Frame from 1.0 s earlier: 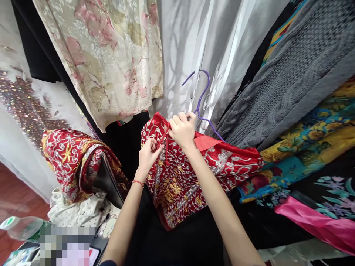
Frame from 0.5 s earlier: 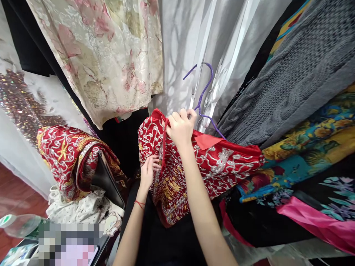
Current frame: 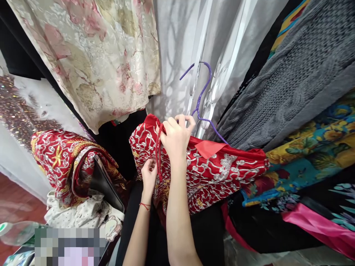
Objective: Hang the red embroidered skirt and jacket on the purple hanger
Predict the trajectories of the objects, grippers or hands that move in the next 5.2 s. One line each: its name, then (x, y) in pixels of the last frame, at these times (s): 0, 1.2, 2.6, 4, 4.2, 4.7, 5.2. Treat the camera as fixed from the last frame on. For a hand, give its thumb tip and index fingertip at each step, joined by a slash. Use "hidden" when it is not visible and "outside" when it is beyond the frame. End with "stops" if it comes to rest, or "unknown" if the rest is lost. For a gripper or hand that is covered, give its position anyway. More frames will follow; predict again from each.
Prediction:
red embroidered skirt: (193, 171) (188, 174) (187, 176) (184, 174) (183, 177) (186, 172) (184, 170)
left hand: (158, 163)/(158, 163) (146, 165)/(146, 171) (144, 179)/(141, 176) (153, 123)/(148, 120) (149, 131)/(154, 129) (145, 121)/(145, 128) (140, 119)/(142, 114)
right hand: (161, 124)/(161, 130) (157, 185)/(148, 182) (147, 172)/(142, 173) (242, 151)/(249, 148) (247, 159)/(243, 163) (270, 135)/(262, 146) (260, 137)/(250, 141)

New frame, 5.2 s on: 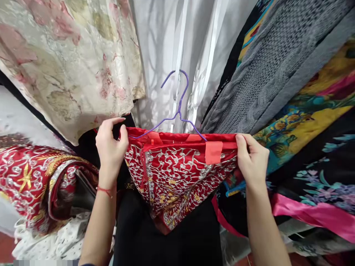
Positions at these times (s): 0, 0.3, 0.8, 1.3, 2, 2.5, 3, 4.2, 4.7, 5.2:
red embroidered skirt: (175, 174) (179, 178) (185, 183) (182, 183) (178, 175) (174, 175) (178, 174) stops
left hand: (127, 126)/(128, 122) (196, 153)/(195, 150) (190, 165)/(192, 165) (189, 155)/(189, 156) (132, 126)/(133, 130) (137, 156)/(132, 133) (135, 149)/(135, 152) (144, 188)/(152, 204) (151, 197)/(158, 195) (140, 193)/(147, 186)
right hand: (238, 136)/(231, 140) (236, 148)/(225, 141) (203, 145)/(200, 144) (194, 162)/(209, 179) (230, 149)/(228, 151) (187, 159)/(185, 158) (147, 157)/(148, 160) (147, 173)/(141, 177) (147, 188)/(139, 194) (159, 183)/(155, 186)

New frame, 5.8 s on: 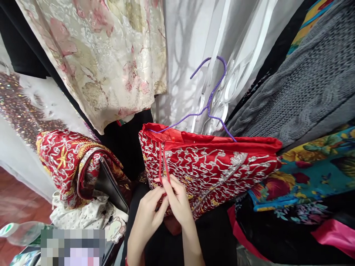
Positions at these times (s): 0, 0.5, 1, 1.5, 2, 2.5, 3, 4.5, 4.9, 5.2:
red embroidered skirt: (200, 171) (200, 171) (201, 170) (202, 171) (198, 169) (197, 169) (199, 168) (198, 174) (198, 177) (198, 179)
left hand: (167, 197)/(173, 192) (159, 189)/(165, 183) (155, 185)/(152, 174) (157, 186)/(155, 180) (154, 187)/(147, 185) (162, 183)/(167, 184) (165, 190)/(164, 185) (159, 154)/(156, 149) (152, 152)/(152, 156) (144, 132)/(143, 135)
right hand: (163, 180)/(154, 181) (165, 185)/(160, 189) (163, 186)/(158, 189) (162, 187)/(158, 185) (163, 191)/(157, 192) (168, 188)/(163, 194) (170, 187)/(163, 188) (164, 156)/(163, 158) (160, 149)/(158, 152) (165, 146)/(162, 153)

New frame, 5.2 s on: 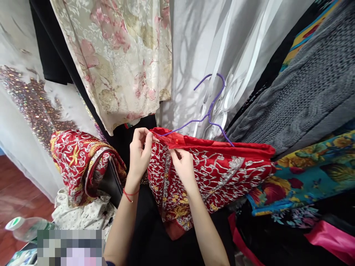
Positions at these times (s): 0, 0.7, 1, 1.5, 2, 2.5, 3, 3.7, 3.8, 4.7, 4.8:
red embroidered skirt: (200, 179) (195, 181) (194, 183) (195, 182) (195, 181) (196, 179) (193, 175) (195, 179) stops
left hand: (153, 134)/(152, 137) (168, 161)/(166, 162) (169, 166)/(163, 163) (155, 148)/(157, 148) (149, 144)/(150, 141) (154, 134)/(157, 131) (155, 131)/(155, 129) (160, 153)/(162, 144) (159, 148)/(157, 141) (153, 136)/(151, 138) (154, 135)/(152, 136)
right hand: (170, 148)/(166, 155) (176, 154)/(170, 152) (165, 159)/(158, 157) (177, 150)/(175, 150) (199, 150)/(196, 149) (251, 156)/(252, 155) (245, 146)/(245, 146) (170, 141)/(165, 142) (172, 147)/(169, 149) (171, 151)/(170, 161) (172, 152)/(171, 162)

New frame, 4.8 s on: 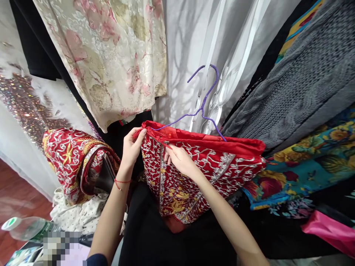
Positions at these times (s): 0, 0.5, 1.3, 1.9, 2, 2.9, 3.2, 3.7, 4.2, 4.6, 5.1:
red and gold embroidered jacket: (77, 161) (77, 161) (80, 161) (43, 170) (53, 157) (105, 172) (121, 165) (126, 162) (142, 169) (157, 161) (154, 168)
left hand: (148, 131)/(147, 132) (146, 135)/(140, 127) (80, 192)/(70, 180) (15, 212)/outside outside (122, 129)/(116, 114) (121, 129)/(119, 123) (126, 106)/(127, 116) (161, 114)/(156, 125) (179, 101)/(175, 113) (184, 113)/(178, 122)
right hand: (167, 148)/(167, 158) (170, 152)/(171, 152) (118, 162)/(118, 150) (82, 155)/(82, 150) (91, 148)/(91, 146) unknown

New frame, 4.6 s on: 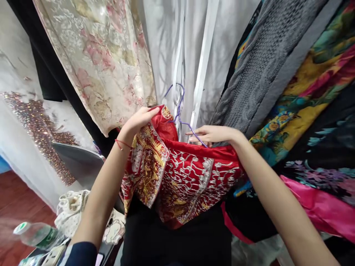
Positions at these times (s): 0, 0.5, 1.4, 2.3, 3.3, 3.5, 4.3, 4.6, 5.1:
red embroidered skirt: (190, 179) (190, 179) (190, 179) (190, 179) (190, 179) (190, 179) (199, 178) (178, 159) (178, 159)
red and gold embroidered jacket: (147, 159) (144, 165) (157, 154) (139, 134) (194, 132) (206, 130) (167, 150) (173, 156) (176, 157)
left hand: (159, 110)/(158, 120) (166, 119)/(161, 127) (180, 168)/(182, 163) (134, 135)/(131, 127) (141, 141)/(136, 139) (140, 148)/(134, 142) (220, 144)/(215, 148) (199, 159)/(202, 151) (193, 154)/(192, 158)
right hand: (189, 141)/(188, 144) (182, 142)/(180, 141) (221, 132)/(223, 135) (215, 125)/(217, 129) (240, 135)/(235, 134) (269, 133)/(263, 124) (252, 153)/(245, 148) (204, 171)/(199, 163) (223, 137)/(226, 147)

